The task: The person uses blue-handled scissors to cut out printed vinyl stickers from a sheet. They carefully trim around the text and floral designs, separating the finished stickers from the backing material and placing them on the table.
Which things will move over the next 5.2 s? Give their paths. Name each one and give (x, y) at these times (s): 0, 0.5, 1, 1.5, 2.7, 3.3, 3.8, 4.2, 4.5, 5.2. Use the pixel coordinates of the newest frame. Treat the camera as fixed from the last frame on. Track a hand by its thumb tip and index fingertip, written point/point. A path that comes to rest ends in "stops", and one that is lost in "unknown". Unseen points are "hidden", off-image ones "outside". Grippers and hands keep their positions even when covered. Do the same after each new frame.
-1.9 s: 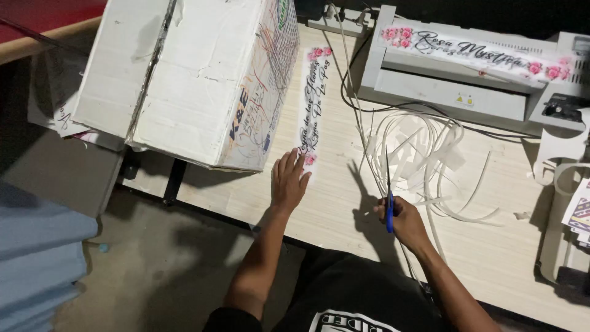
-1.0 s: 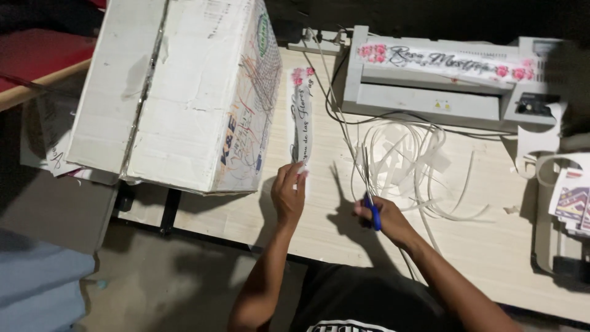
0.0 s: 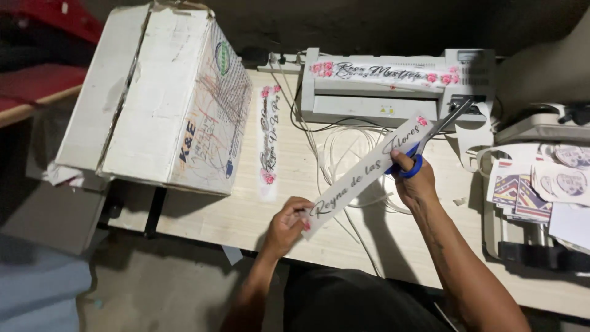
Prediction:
blue-handled scissors: (425, 141) (451, 141) (448, 127) (420, 102) (399, 154) (372, 179) (365, 184) (365, 180) (366, 181) (371, 180)
"Reyna de las Flores" sticker strip: (365, 172) (360, 170) (372, 168) (396, 170) (360, 151) (333, 130) (328, 136) (329, 137) (330, 136) (336, 136)
left hand: (306, 221)/(312, 207) (292, 205)/(307, 199) (317, 200)/(332, 190) (344, 219)/(358, 203) (359, 173)/(368, 156) (347, 150)/(337, 118) (354, 160)/(340, 124) (355, 161)/(340, 127) (357, 162)/(343, 129) (362, 161)/(349, 125)
right hand: (396, 153)/(397, 150) (413, 147)/(418, 145) (406, 145)/(412, 140) (387, 125)/(394, 119) (374, 176)/(376, 169) (354, 199)/(356, 193) (350, 205)/(350, 203) (351, 202)/(351, 201) (352, 204)/(353, 203) (357, 200)/(358, 205)

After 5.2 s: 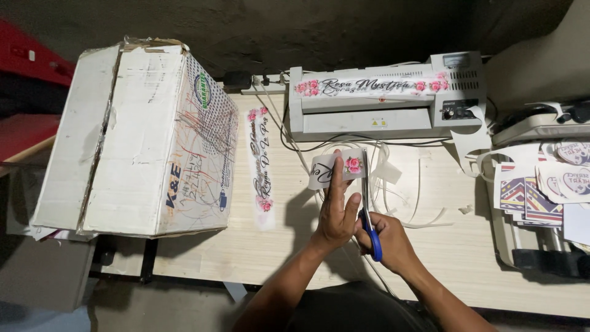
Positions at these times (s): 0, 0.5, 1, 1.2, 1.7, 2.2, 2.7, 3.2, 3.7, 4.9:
blue-handled scissors: (367, 207) (374, 205) (407, 179) (388, 188) (364, 217) (366, 215) (367, 216) (368, 217) (368, 216) (371, 202)
"Reyna de las Flores" sticker strip: (325, 170) (333, 171) (359, 176) (346, 167) (339, 151) (342, 150) (344, 149) (344, 148) (344, 149) (352, 153)
left hand: (356, 193)/(338, 157) (361, 197)/(347, 159) (365, 201)/(366, 179) (352, 192)/(354, 167) (344, 179)/(348, 148) (348, 180)/(353, 149) (348, 181)/(353, 148) (349, 181)/(354, 148) (349, 182)/(355, 149) (357, 198)/(361, 163)
right hand: (354, 229)/(356, 234) (359, 228)/(362, 233) (375, 202)/(377, 201) (370, 207)/(371, 201) (353, 241)/(356, 242) (357, 238)/(360, 244) (355, 238)/(359, 243) (356, 240)/(360, 244) (357, 240)/(359, 245) (356, 223)/(360, 230)

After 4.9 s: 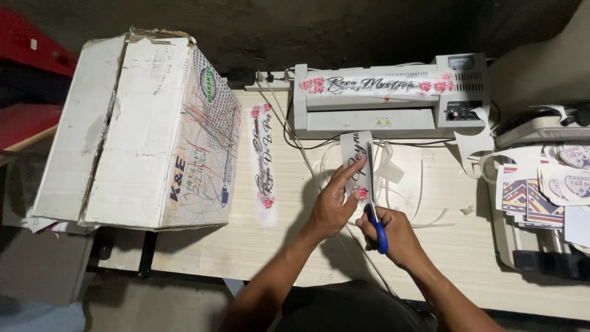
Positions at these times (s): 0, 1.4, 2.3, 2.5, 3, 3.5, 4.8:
"Reyna de las Flores" sticker strip: (356, 149) (361, 156) (362, 158) (360, 158) (367, 167) (370, 170) (375, 190)
left hand: (359, 195)/(364, 160) (362, 200)/(362, 160) (357, 181)/(368, 144) (356, 181)/(367, 144) (363, 193)/(373, 160) (363, 174)/(372, 137) (364, 159)/(371, 123)
right hand: (357, 220)/(362, 227) (362, 228)/(357, 216) (363, 226)/(357, 216) (362, 226)/(358, 217) (365, 220)/(361, 215) (367, 225)/(362, 221) (365, 223)/(361, 215)

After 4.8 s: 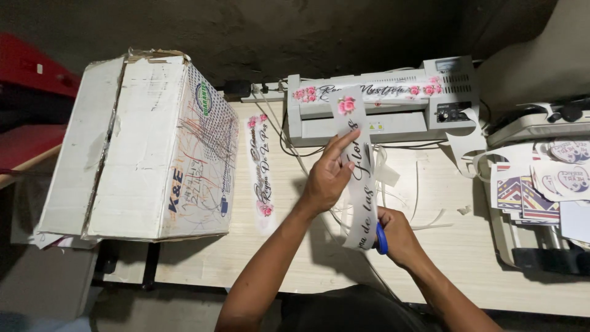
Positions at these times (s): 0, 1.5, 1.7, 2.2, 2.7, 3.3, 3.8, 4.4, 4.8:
blue-handled scissors: (375, 199) (374, 184) (372, 186) (370, 183) (381, 174) (394, 160) (370, 198) stops
"Reyna de las Flores" sticker strip: (365, 196) (363, 207) (361, 211) (360, 215) (357, 211) (342, 187) (329, 175) (332, 170) (335, 167)
left hand: (353, 166)/(357, 132) (353, 170)/(356, 136) (350, 163)/(355, 128) (349, 169)/(350, 135) (350, 173)/(355, 137) (359, 174)/(357, 174) (350, 154)/(347, 156) stops
right hand: (359, 229)/(355, 222) (365, 208)/(358, 199) (359, 214)/(354, 202) (360, 209)/(352, 202) (365, 196)/(366, 199) (373, 179)/(376, 181) (358, 224)/(361, 221) (359, 221)/(362, 222) (359, 218)/(364, 225)

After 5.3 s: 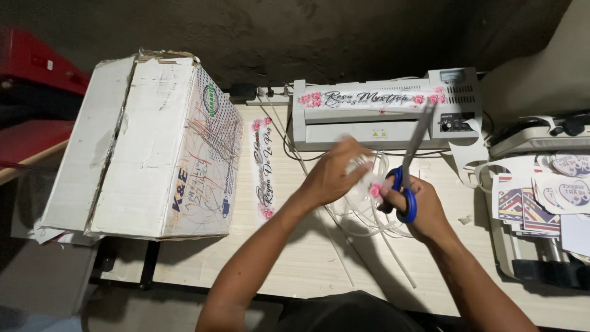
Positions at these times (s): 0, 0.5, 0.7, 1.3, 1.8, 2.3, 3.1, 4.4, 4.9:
blue-handled scissors: (407, 165) (386, 174) (369, 201) (365, 204) (366, 205) (367, 201) (371, 194) stops
"Reyna de las Flores" sticker strip: (361, 181) (356, 164) (341, 151) (343, 148) (344, 148) (345, 141) (353, 145) (356, 148) (358, 151)
left hand: (371, 164)/(369, 156) (360, 179)/(361, 155) (348, 166)/(344, 138) (351, 167)/(350, 139) (353, 168)/(350, 139) (353, 177)/(349, 141) (363, 186)/(360, 150) (359, 189)/(360, 149) (351, 160)/(355, 139)
right hand: (379, 192)/(380, 195) (365, 192)/(365, 192) (356, 225)/(356, 220) (352, 229)/(355, 229) (353, 228)/(357, 233) (352, 225)/(357, 230) (357, 214)/(360, 219) (362, 217)/(356, 209) (364, 221)/(356, 213)

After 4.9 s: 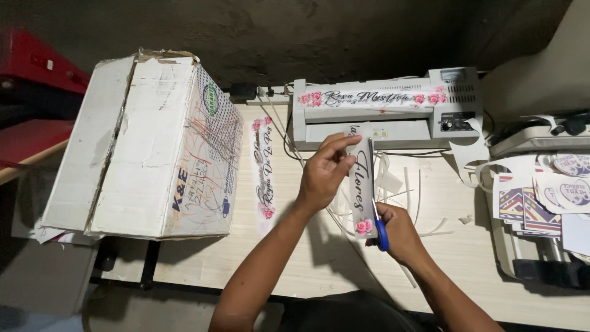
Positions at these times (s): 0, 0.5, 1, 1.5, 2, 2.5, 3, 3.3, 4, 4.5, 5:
"Reyna de las Flores" sticker strip: (360, 152) (359, 155) (363, 157) (360, 152) (359, 163) (358, 168) (366, 180) (363, 183) (363, 188) (366, 200) (368, 208)
left hand: (353, 161)/(357, 140) (356, 172)/(362, 138) (360, 180)/(366, 145) (356, 159)/(361, 135) (354, 168)/(360, 129) (355, 174)/(360, 134) (363, 185)/(368, 146) (354, 157)/(356, 126) (354, 164)/(361, 126) (357, 173)/(365, 136) (361, 168)/(367, 132)
right hand: (365, 222)/(358, 214) (362, 223)/(356, 209) (366, 212)/(360, 206) (362, 219)/(358, 213) (361, 223)/(358, 218) (359, 221)/(355, 209) (365, 214)/(357, 206) (364, 220)/(357, 212) (365, 217)/(356, 206) (365, 211)/(357, 201) (365, 219)/(360, 206)

